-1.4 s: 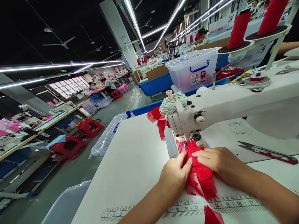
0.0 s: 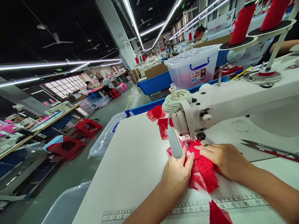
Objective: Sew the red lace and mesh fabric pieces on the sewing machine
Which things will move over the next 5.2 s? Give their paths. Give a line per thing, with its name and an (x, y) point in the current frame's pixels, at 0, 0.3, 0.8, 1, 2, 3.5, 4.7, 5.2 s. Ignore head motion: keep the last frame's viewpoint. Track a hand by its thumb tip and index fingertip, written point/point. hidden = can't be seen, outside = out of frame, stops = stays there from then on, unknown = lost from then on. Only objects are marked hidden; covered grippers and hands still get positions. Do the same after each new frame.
left hand: (186, 161)/(191, 154) (188, 163)/(194, 156) (188, 164)/(192, 155) (188, 166)/(192, 155) (192, 169)/(195, 161) (189, 168)/(192, 164) (189, 167)/(194, 159) (189, 165)/(192, 164)
right hand: (208, 154)/(202, 159) (215, 156)/(203, 160) (219, 157)/(209, 161) (217, 157)/(205, 160) unknown

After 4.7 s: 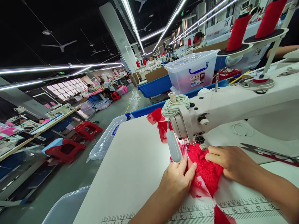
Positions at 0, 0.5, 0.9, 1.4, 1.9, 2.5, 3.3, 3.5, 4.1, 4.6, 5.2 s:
red lace and mesh fabric piece: (204, 169) (202, 175) (204, 173) (203, 174) (203, 173) (202, 172) (201, 168) (196, 160) (198, 158) (198, 155) (199, 162)
left hand: (189, 171)/(194, 162) (189, 169)/(192, 167) (189, 171)/(194, 163) (188, 171)/(193, 166) (189, 169)/(193, 165) (189, 170)/(194, 163) (189, 168)/(196, 165) (185, 165)/(196, 162) (189, 159)/(191, 163) (191, 159)/(189, 165) (187, 167)/(188, 174)
right hand: (225, 161)/(218, 166) (209, 165)/(195, 167) unknown

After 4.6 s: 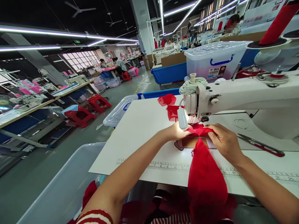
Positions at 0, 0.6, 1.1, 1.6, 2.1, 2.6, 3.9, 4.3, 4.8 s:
red lace and mesh fabric piece: (198, 131) (197, 137) (197, 138) (196, 138) (195, 138) (195, 136) (194, 129) (194, 133) (195, 132)
left hand: (191, 133)/(189, 136) (186, 139)/(185, 143) (194, 147)/(193, 144) (202, 155)/(194, 141) (200, 150)/(192, 138) (200, 153)/(192, 136) (185, 133)/(192, 135) (189, 138)/(191, 142) (205, 154)/(196, 143)
right hand: (209, 131)/(204, 130) (208, 138)/(204, 140) (213, 145)/(205, 147) (212, 146)/(204, 146) (211, 143)/(203, 143) (210, 140)/(197, 138) (198, 135)/(196, 140) (205, 138)/(197, 139) (207, 139)/(200, 142)

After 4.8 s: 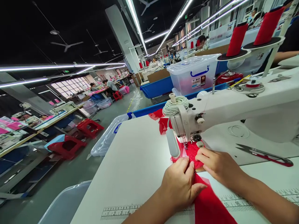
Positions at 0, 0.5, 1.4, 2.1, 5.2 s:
red lace and mesh fabric piece: (192, 153) (192, 151) (190, 148) (189, 145) (189, 145)
red lace and mesh fabric piece: (210, 204) (210, 202) (209, 198) (209, 194) hidden
left hand: (209, 190)/(196, 168) (208, 188)/(193, 159) (211, 194)/(194, 158) (210, 186)/(192, 155) unknown
right hand: (208, 160)/(201, 165) (205, 155)/(197, 158) (200, 158)/(191, 160) (202, 156)/(190, 155) unknown

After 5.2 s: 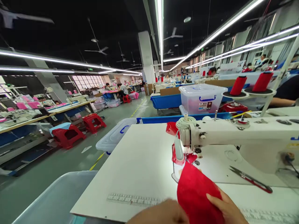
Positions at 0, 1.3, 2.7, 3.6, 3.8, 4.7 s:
red lace and mesh fabric piece: hidden (195, 202) (199, 195) (200, 195) (201, 196) (199, 194)

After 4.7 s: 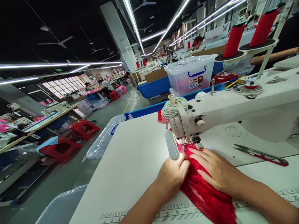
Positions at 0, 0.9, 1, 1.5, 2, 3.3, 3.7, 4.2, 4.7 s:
red lace and mesh fabric piece: (206, 190) (208, 183) (208, 183) (207, 180) (208, 183) (204, 174) (203, 174) (202, 174) (199, 169)
left hand: (186, 165)/(187, 166) (206, 199)/(193, 163) (205, 197)/(192, 163) (201, 183)/(189, 156) (203, 186)/(191, 174) (205, 189)/(190, 157) (201, 180)/(189, 167) (210, 197)/(192, 163) (204, 187)/(189, 158)
right hand: (201, 167)/(188, 157) (211, 164)/(195, 163) (210, 163)/(194, 162) (203, 157)/(192, 157) (205, 168)/(197, 171) (206, 158)/(196, 162) (205, 162)/(195, 165) (204, 162)/(196, 164) (204, 159)/(193, 160)

